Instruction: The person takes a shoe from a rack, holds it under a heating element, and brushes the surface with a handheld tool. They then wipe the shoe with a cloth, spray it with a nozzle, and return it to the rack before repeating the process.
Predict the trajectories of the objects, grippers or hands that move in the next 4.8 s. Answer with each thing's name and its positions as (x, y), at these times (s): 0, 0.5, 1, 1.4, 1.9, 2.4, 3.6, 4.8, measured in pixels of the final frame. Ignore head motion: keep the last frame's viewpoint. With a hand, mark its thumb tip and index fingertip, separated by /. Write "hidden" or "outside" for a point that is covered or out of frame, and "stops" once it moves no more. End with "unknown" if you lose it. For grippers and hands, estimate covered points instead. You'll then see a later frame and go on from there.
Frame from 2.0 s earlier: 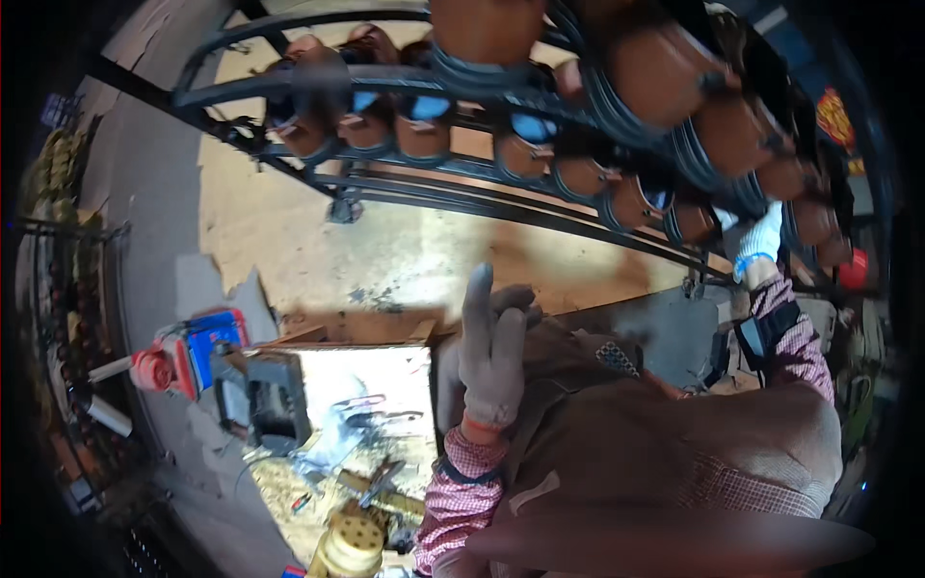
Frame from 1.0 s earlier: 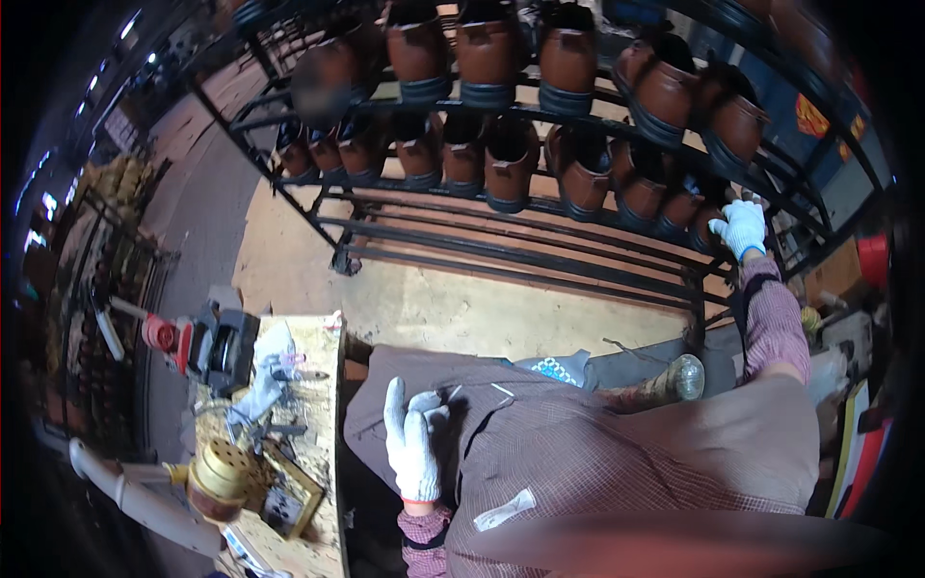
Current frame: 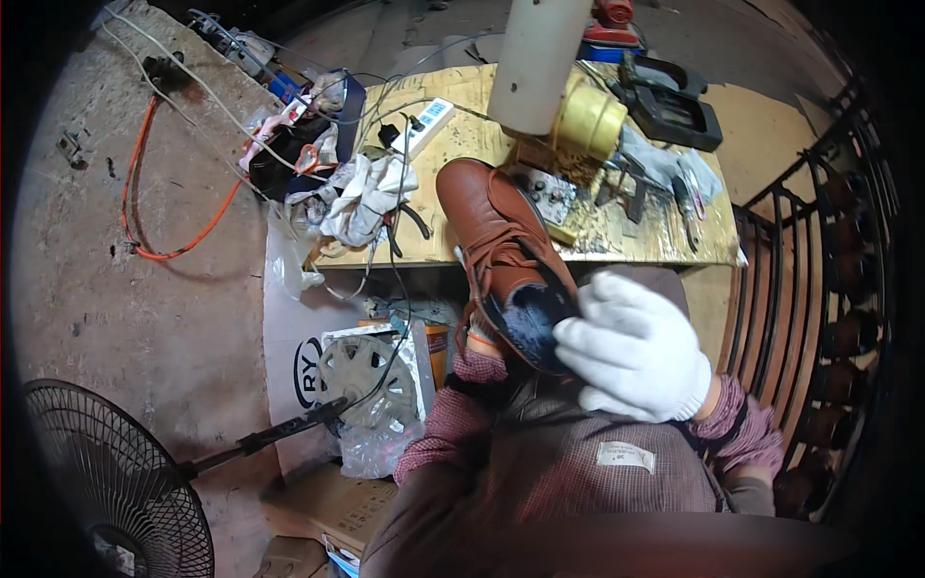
brown leather shoe: (506, 260) (475, 242) (514, 243) (477, 194) (453, 154) (452, 183) (492, 303) (542, 321)
metal spray gun: (630, 188) (630, 188) (630, 188) (630, 188) (630, 188) (630, 188) (630, 188) (663, 246)
left hand: (482, 275)/(515, 256) (441, 216)/(493, 192) (458, 233)/(490, 219) (442, 182)/(399, 190) (441, 130)/(366, 163) (421, 174)/(371, 196) (505, 307)/(531, 268) (575, 317)/(545, 260)
right hand: (590, 399)/(577, 347) (680, 325)/(681, 302) (647, 325)/(643, 304) (672, 334)/(673, 321) (639, 289)/(634, 262) (617, 369)/(615, 364) (649, 357)/(649, 342) (646, 257)/(625, 257)

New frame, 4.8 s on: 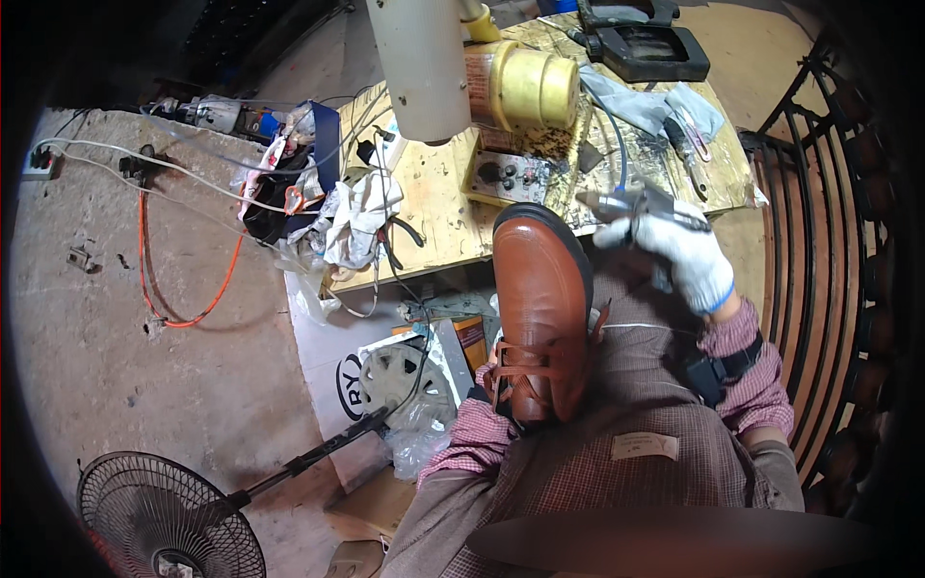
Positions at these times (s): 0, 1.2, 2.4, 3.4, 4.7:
brown leather shoe: (542, 311) (511, 301) (780, 568) hidden hidden
brown leather shoe: hidden hidden (795, 531) (605, 246) (479, 205)
metal spray gun: (650, 212) (645, 172) (613, 160) stops
left hand: (581, 299)/(531, 248) (497, 290)/(452, 241) (699, 252)/(715, 267) (560, 270)/(601, 240) (403, 218)/(424, 195)
right hand: (636, 227)/(616, 229) (645, 219)/(655, 192) (786, 558)/(778, 566) (663, 420)/(670, 385) (687, 323)/(685, 287)

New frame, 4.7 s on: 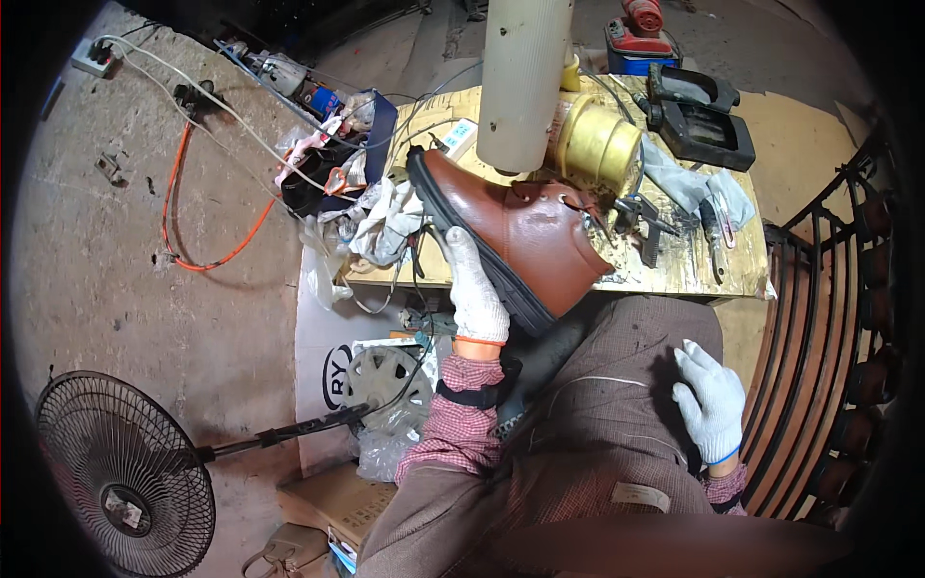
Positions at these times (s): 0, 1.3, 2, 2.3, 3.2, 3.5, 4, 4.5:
brown leather shoe: (513, 238) (458, 210) (503, 322) (526, 306) (607, 321) (797, 511) outside hidden
left hand: (443, 232)/(464, 215) (397, 195)/(390, 203) (460, 317)/(504, 296) (495, 298)/(530, 289) (561, 294)/(607, 307) (746, 339)/(748, 326) (726, 330)/(730, 338) (690, 332)/(703, 335)
right hand: (677, 388)/(682, 356) (652, 401)/(653, 389) (661, 384)/(662, 366) (677, 408)/(682, 395) (640, 464)/(612, 445) (721, 560)/(753, 549) outside (753, 575)/outside

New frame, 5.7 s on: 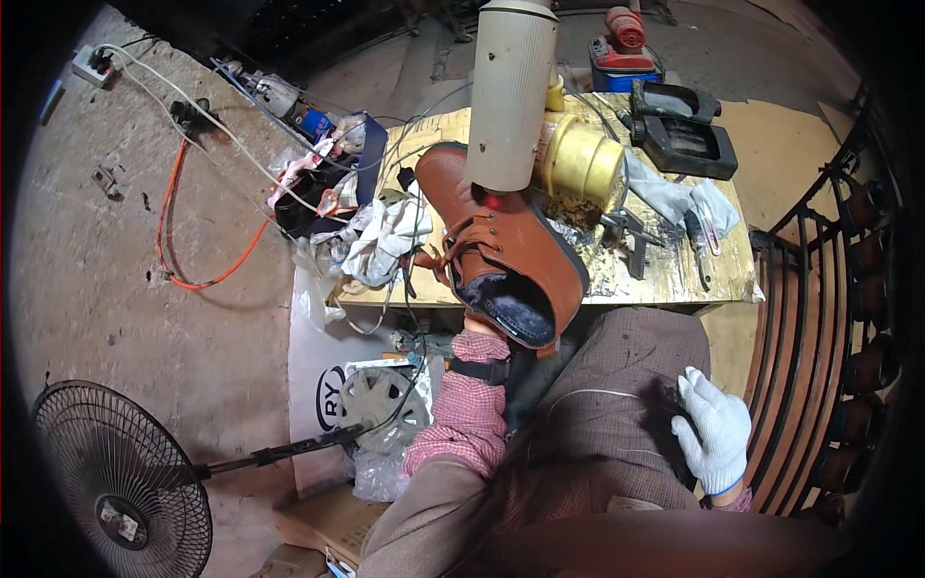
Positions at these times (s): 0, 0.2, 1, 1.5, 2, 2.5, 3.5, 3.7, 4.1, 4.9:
brown leather shoe: (503, 249) (483, 258) (484, 244) (448, 204) (458, 244) (464, 274) (569, 329) (651, 344) outside hidden
brown leather shoe: (810, 531) (810, 531) (810, 531) (810, 531) (810, 531) (810, 531) (810, 531) (810, 531) (810, 531) (739, 458)
left hand: (463, 261)/(492, 243) (446, 276)/(481, 256) (439, 237)/(428, 234) (420, 192)/(384, 217) (431, 243)/(401, 250) (403, 287)/(438, 253) (511, 343)/(552, 315) (591, 304)/(631, 300) (661, 305)/(673, 308) (582, 335)/(609, 321)
right hand: (677, 420)/(686, 383) (676, 414)/(684, 377) (680, 401)/(686, 368) (637, 357)/(630, 316) (616, 405)/(616, 398) (682, 405)/(687, 392) (635, 445)/(603, 424) (662, 477)/(682, 461) outside (746, 477)/(757, 477)

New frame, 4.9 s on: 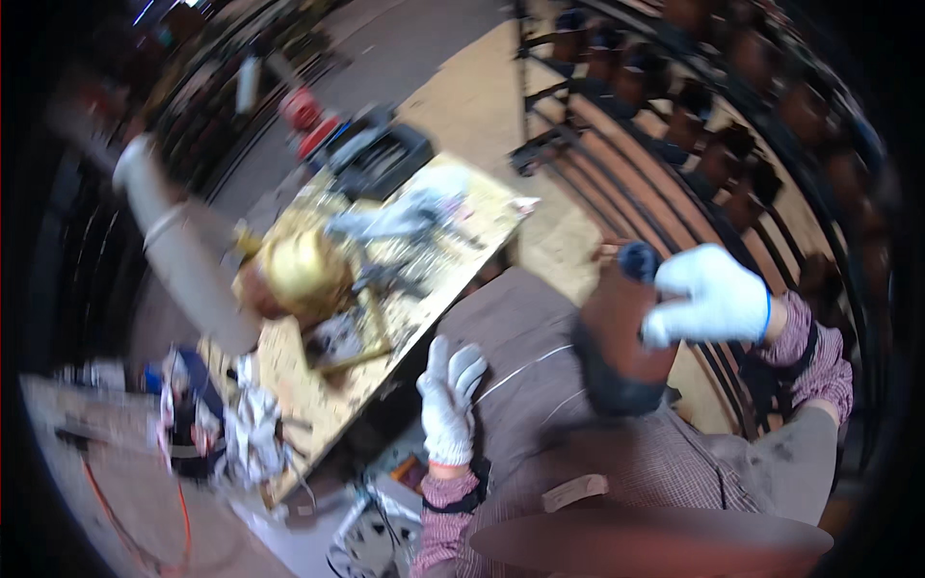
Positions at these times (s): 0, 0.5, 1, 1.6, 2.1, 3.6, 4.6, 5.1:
brown leather shoe: (624, 329) (362, 381) (321, 404) (309, 378) (240, 367) (310, 397) (791, 271) hidden
left hand: (417, 376)/(440, 341) (350, 395)/(364, 359) (316, 444)/(312, 396) (283, 405)/(296, 377) (208, 372)/(216, 399) (303, 421)/(289, 386) (438, 317)/(455, 295) (436, 355)/(451, 323)
right hand: (651, 332)/(668, 316) (502, 425)/(452, 420) (555, 343)/(530, 314) (544, 344)/(518, 318) (507, 342)/(473, 320) (557, 342)/(537, 328) (776, 288)/(794, 291) (716, 220)/(730, 223)

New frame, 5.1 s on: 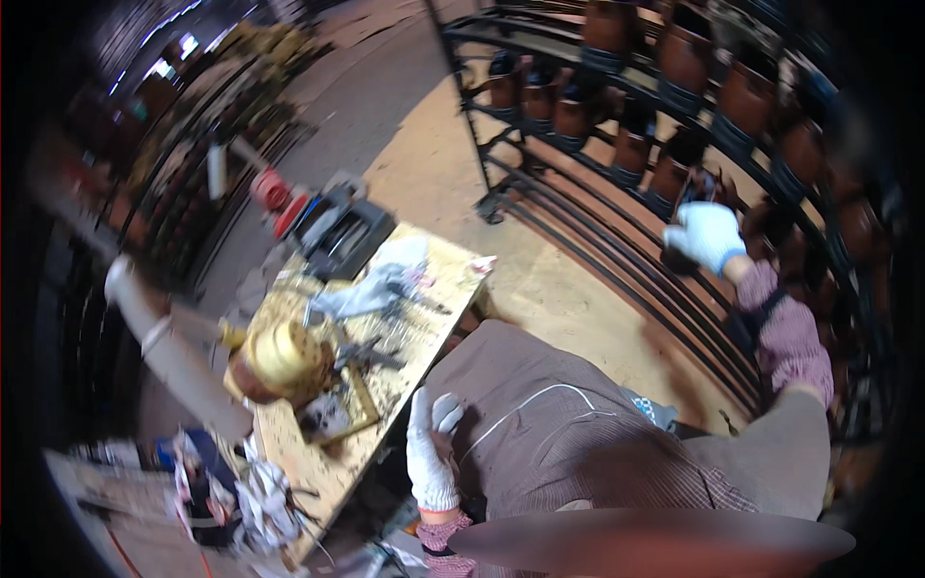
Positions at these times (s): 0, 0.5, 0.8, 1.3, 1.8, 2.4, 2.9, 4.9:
brown leather shoe: (697, 217) (376, 461) (341, 463) (324, 478) (316, 455) (258, 454) (286, 489) (401, 443)
left hand: (408, 428)/(422, 393) (388, 485)/(399, 462) (331, 495)/(329, 462) (312, 515)/(311, 465) (286, 485)/(293, 475) (231, 469)/(239, 487) (268, 510)/(272, 520) (375, 452)/(417, 421)
right hand: (667, 234)/(683, 231) (503, 482)/(475, 472) (472, 444)/(430, 419) (495, 408)/(465, 383) (511, 403)/(476, 384) (449, 415)/(410, 404) (506, 442)/(504, 442) (513, 458)/(474, 474)

